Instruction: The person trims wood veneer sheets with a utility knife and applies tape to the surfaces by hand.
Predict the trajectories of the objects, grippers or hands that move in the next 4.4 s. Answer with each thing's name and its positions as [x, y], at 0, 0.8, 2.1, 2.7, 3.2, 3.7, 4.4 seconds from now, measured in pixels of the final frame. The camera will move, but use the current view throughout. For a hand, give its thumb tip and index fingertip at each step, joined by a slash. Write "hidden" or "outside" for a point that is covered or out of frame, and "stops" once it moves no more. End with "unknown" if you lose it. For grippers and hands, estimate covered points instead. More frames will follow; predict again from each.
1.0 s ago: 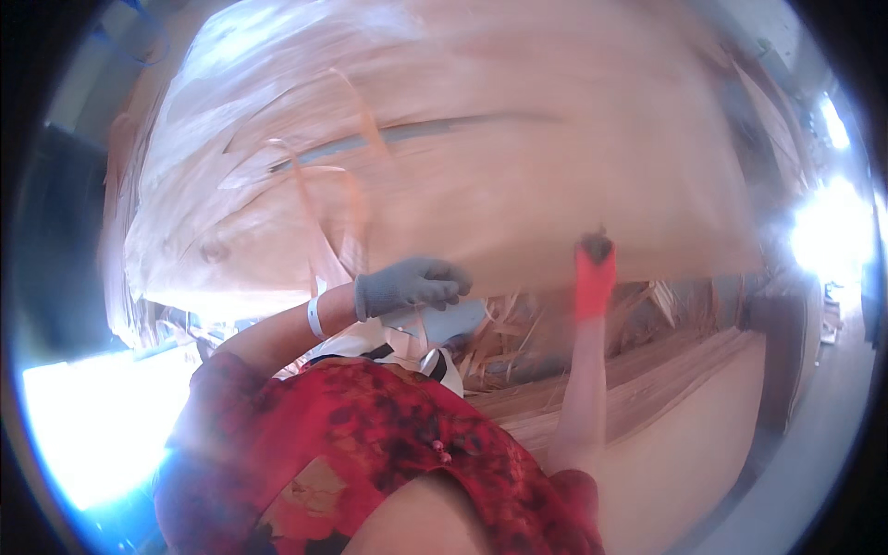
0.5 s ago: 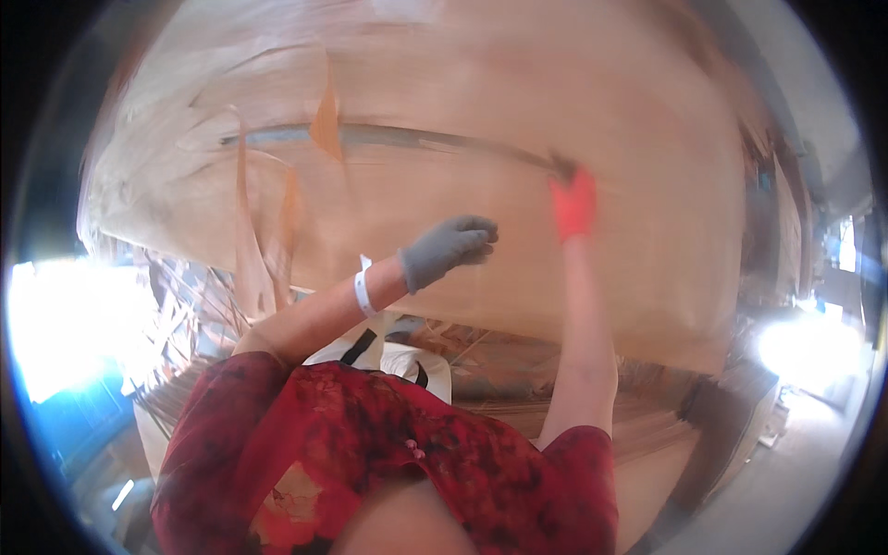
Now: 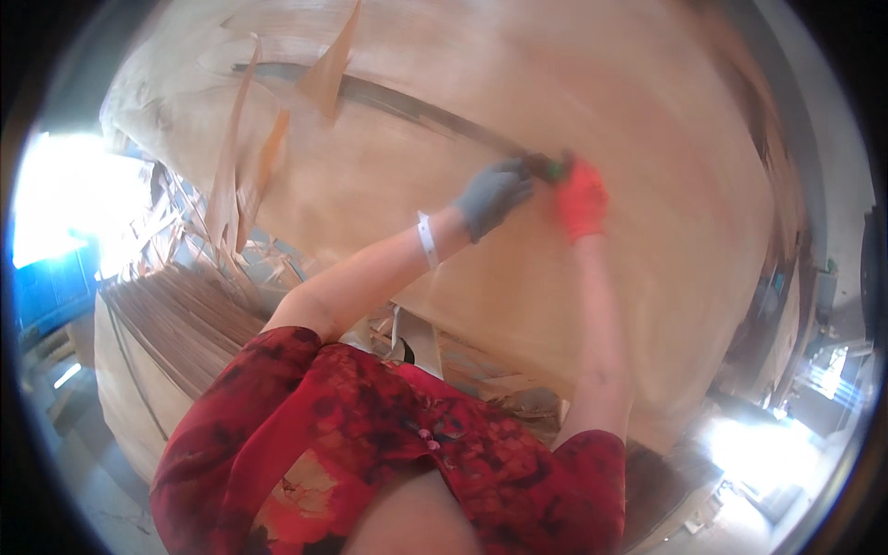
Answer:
green and yellow utility knife: [555, 169] [567, 173] [584, 202] [575, 203] [606, 237] stops
left hand: [523, 187]/[531, 169] [524, 135]/[536, 130] [455, 166]/[481, 136] [293, 149]/[284, 121] [481, 169]/[483, 130] [473, 166]/[478, 132] [506, 215]/[511, 211]
right hand: [564, 182]/[567, 154] [573, 181]/[578, 157] [575, 204]/[587, 186] [567, 210]/[578, 190] [600, 241]/[622, 226] [521, 174]/[531, 143] [471, 242]/[473, 218]

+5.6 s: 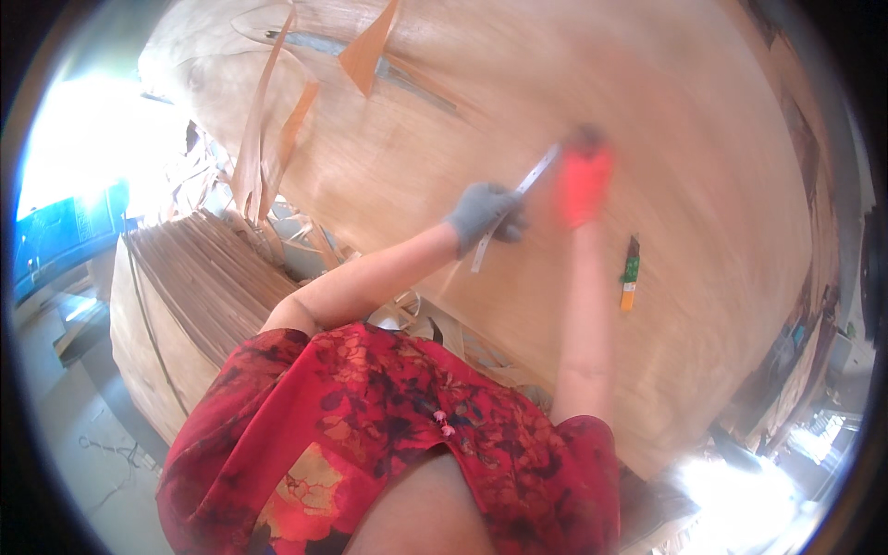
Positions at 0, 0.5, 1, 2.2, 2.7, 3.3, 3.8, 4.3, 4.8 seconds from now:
strip of white tape: [527, 180] [505, 175] [488, 224] [544, 164] [553, 165] [563, 166] stops
long curled veneer scrap: [271, 139] [271, 139] [271, 139] [271, 139] [271, 139] [271, 139] [254, 124] [195, 124] [195, 124]
left hand: [519, 196]/[520, 207] [489, 188]/[484, 194] [480, 234]/[479, 241] [475, 269]/[482, 255] [243, 175]/[223, 155] [252, 58]/[252, 33] [234, 32]/[236, 18] [341, 115]/[355, 60] [289, 96]/[291, 60]
right hand: [569, 147]/[585, 131] [535, 191]/[542, 162] [502, 217]/[488, 205] [549, 155]/[567, 128] [507, 132]/[538, 98] [338, 112]/[366, 61] [349, 73]/[353, 46] [671, 197]/[672, 153] [469, 204]/[461, 161]

